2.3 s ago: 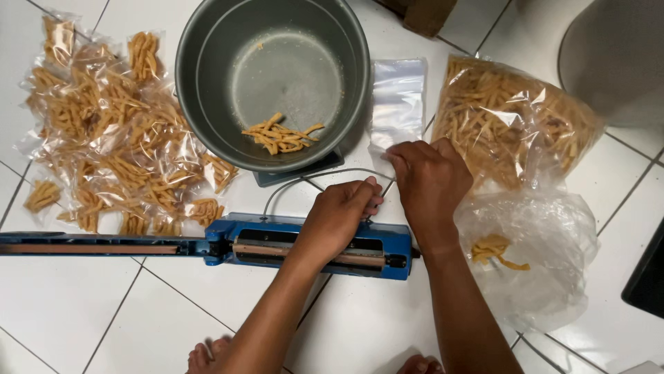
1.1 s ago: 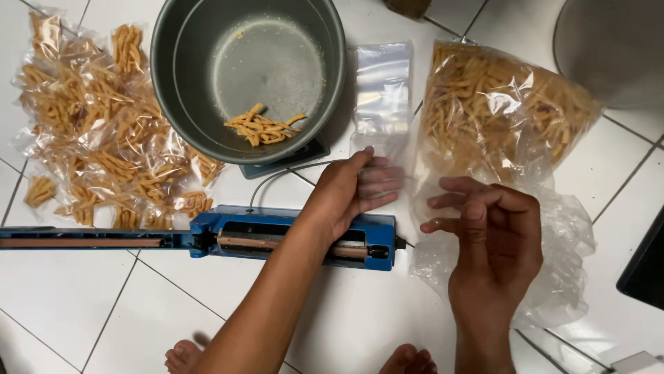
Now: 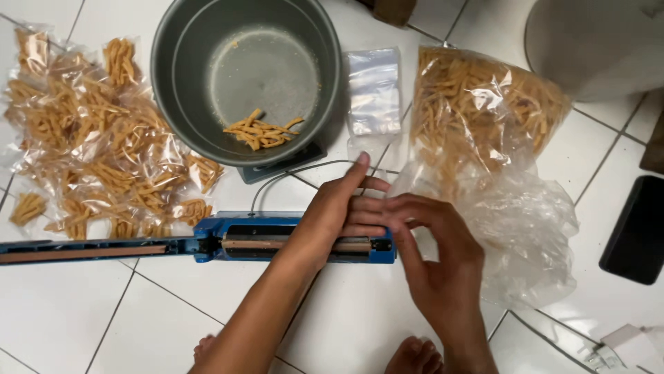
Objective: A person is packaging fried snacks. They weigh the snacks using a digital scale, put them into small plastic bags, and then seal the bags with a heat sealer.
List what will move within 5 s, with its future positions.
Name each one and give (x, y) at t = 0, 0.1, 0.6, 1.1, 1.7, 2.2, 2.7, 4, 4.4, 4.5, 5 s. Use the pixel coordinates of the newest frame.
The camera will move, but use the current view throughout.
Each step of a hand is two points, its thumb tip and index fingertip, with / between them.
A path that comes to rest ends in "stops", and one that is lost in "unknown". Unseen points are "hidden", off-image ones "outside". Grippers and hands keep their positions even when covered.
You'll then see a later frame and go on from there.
small clear plastic bag: (371, 192) (360, 197) (322, 213) (294, 256) (251, 238) (246, 221) (227, 208) (222, 188) (223, 194) (214, 194) (203, 189)
left hand: (366, 154)/(390, 188) (373, 188)/(382, 186) (325, 191)/(350, 187) (290, 256)/(315, 253) (256, 235)/(222, 255) (221, 223)/(220, 256) (217, 204)/(236, 218) (227, 193)/(241, 194) (227, 196)/(240, 200) (222, 196)/(236, 204) (201, 184)/(204, 195)
right hand: (395, 219)/(390, 213) (359, 228)/(357, 223) (341, 227)/(334, 218) (296, 255)/(306, 240) (266, 211)/(266, 203) (273, 215)/(275, 206) (239, 194)/(235, 198) (230, 175)/(223, 174) (228, 186)/(224, 182) (218, 181)/(210, 184) (195, 178)/(195, 163)

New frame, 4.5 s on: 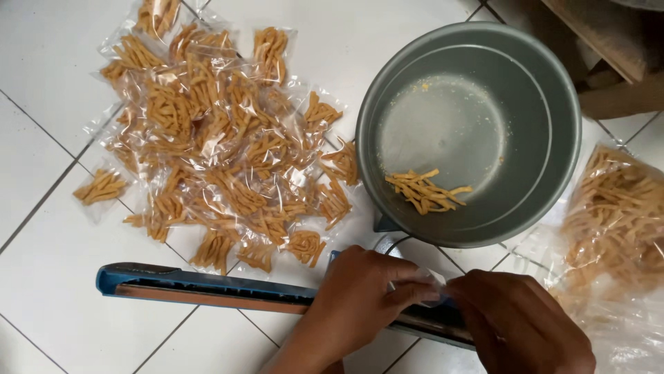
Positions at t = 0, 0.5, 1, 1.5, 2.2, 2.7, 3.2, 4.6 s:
small clear plastic bag: (430, 285) (420, 277) (412, 284) (414, 291) (419, 291) (427, 287) (432, 311) (437, 320)
left hand: (435, 287)/(435, 292) (423, 273)/(414, 280) (421, 280)/(416, 285) (420, 288)/(419, 287) (432, 298)/(427, 298) (406, 308)/(415, 311) (384, 321)/(433, 270) outside/(442, 294)
right hand: (460, 284)/(452, 286) (443, 279)/(446, 261) (423, 302)/(422, 280) (426, 302)/(418, 291) (443, 293)/(426, 281) (453, 292)/(434, 285) (462, 337)/(439, 314) (459, 348)/(425, 341)

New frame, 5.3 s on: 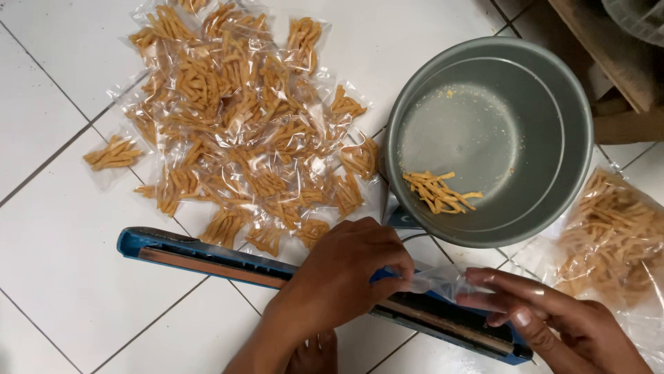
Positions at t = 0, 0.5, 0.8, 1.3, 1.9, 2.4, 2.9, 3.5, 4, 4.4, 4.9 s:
small clear plastic bag: (446, 284) (462, 289) (442, 303) (446, 309) (435, 304) (435, 291) (425, 258) (434, 248) (431, 243) (422, 244) (415, 238)
bunch of fried snack sticks: (439, 192) (439, 192) (439, 192) (439, 192) (439, 192) (439, 192) (439, 192) (424, 185) (453, 179) (453, 187) (473, 186)
left hand: (406, 283)/(404, 281) (412, 268)/(415, 222) (436, 350)/(452, 276) (434, 350)/(434, 296) (456, 309)/(441, 287) (437, 307)/(436, 278) (421, 280)/(410, 256) (437, 267)/(424, 250) (439, 273)/(426, 247) (430, 274)/(417, 253) (423, 268)/(413, 244)
right hand: (511, 314)/(473, 275) (482, 328)/(451, 292) (445, 346)/(424, 300) (452, 335)/(434, 307) (456, 313)/(429, 286) (472, 293)/(442, 277) (479, 226)/(479, 213) (426, 199)/(423, 178) (464, 187)/(451, 171) (450, 203)/(445, 178) (475, 182)/(469, 158)

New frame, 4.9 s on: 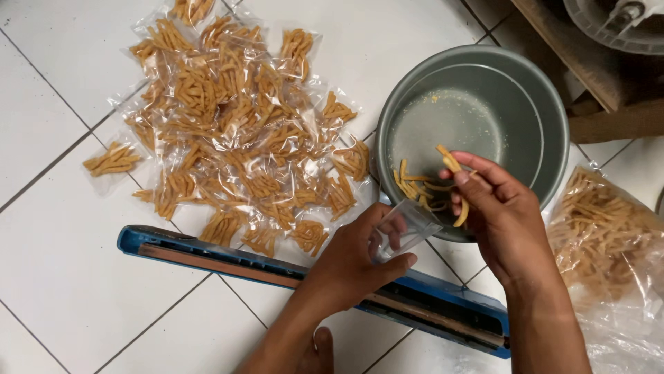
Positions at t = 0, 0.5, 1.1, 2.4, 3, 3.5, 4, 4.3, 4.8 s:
small clear plastic bag: (403, 231) (403, 233) (414, 240) (414, 239) (413, 243) (400, 221) (404, 221) (398, 221) (398, 231)
bunch of fried snack sticks: (455, 182) (471, 213) (450, 230) (434, 230) (411, 241) (390, 222) (396, 224) (390, 221) (390, 230)
bunch of fried snack sticks: (415, 187) (415, 187) (415, 187) (415, 187) (415, 187) (415, 187) (407, 188) (437, 169) (440, 181)
left hand: (410, 259)/(401, 237) (411, 266)/(402, 238) (424, 279)/(419, 249) (419, 275)/(413, 247) (421, 274)/(422, 222) (411, 249)/(408, 225) (415, 249)/(417, 218) (408, 251)/(405, 223) (409, 264)/(413, 226)
right hand: (457, 177)/(452, 156) (469, 227)/(459, 210) (452, 254)/(434, 218) (460, 239)/(440, 220) (447, 233)/(421, 225) (438, 190)/(433, 158) (411, 202)/(400, 185) (440, 185)/(431, 168) (448, 193)/(439, 177)

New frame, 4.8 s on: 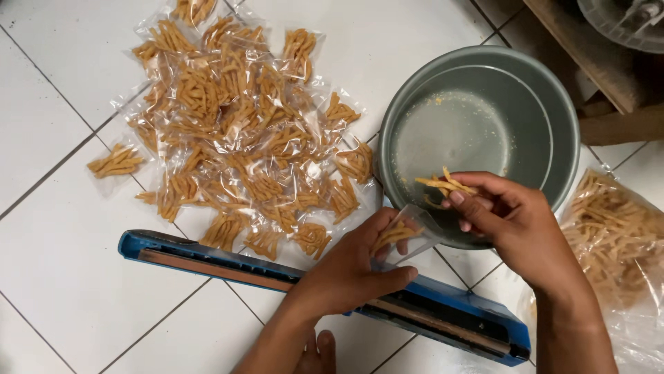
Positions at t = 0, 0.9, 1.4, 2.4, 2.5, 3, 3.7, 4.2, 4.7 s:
small clear plastic bag: (403, 237) (405, 251) (408, 247) (420, 247) (418, 252) (410, 256) (424, 265) (425, 263) (404, 242)
bunch of fried snack sticks: (446, 185) (437, 244) (417, 239) (427, 239) (418, 249) (409, 254) (422, 265) (423, 262) (401, 240)
few fried snack stick pieces: hidden (474, 197) (474, 197) hidden hidden hidden (438, 197) (435, 171) (420, 182)
left hand: (414, 271)/(418, 232) (404, 282)/(408, 242) (411, 280)/(420, 228) (428, 283)/(445, 227) (425, 285)/(446, 232) (414, 281)/(434, 251) (431, 295)/(444, 264) (432, 290)/(447, 264) (411, 268)/(425, 239)
right hand: (454, 198)/(445, 181) (441, 254)/(416, 240) (436, 240)/(411, 223) (462, 224)/(444, 206) (446, 241)/(437, 220) (455, 214)/(448, 203) (448, 213)/(448, 177) (428, 177)/(431, 163) (415, 190)/(407, 176)

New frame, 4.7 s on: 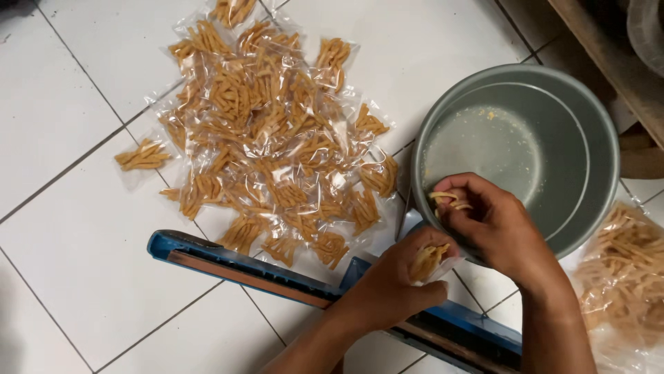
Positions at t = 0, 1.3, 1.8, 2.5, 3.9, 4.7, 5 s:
small clear plastic bag: (432, 262) (440, 291) (426, 299) (435, 247) (473, 281) (569, 320) (575, 318)
few fried snack stick pieces: (448, 201) (448, 286) (426, 290) (433, 243) (470, 278) hidden hidden
left hand: (438, 290)/(453, 261) (464, 331)/(477, 266) (459, 320)/(475, 273) (441, 264)/(448, 236) (495, 309)/(496, 280) (594, 333)/(584, 330) (581, 308)/(596, 297)
right hand: (443, 208)/(435, 193) (460, 287)/(448, 277) (462, 309)/(439, 287) (492, 210)/(487, 194) (523, 292)/(523, 279) (620, 336)/(596, 324) (618, 335)/(597, 322)

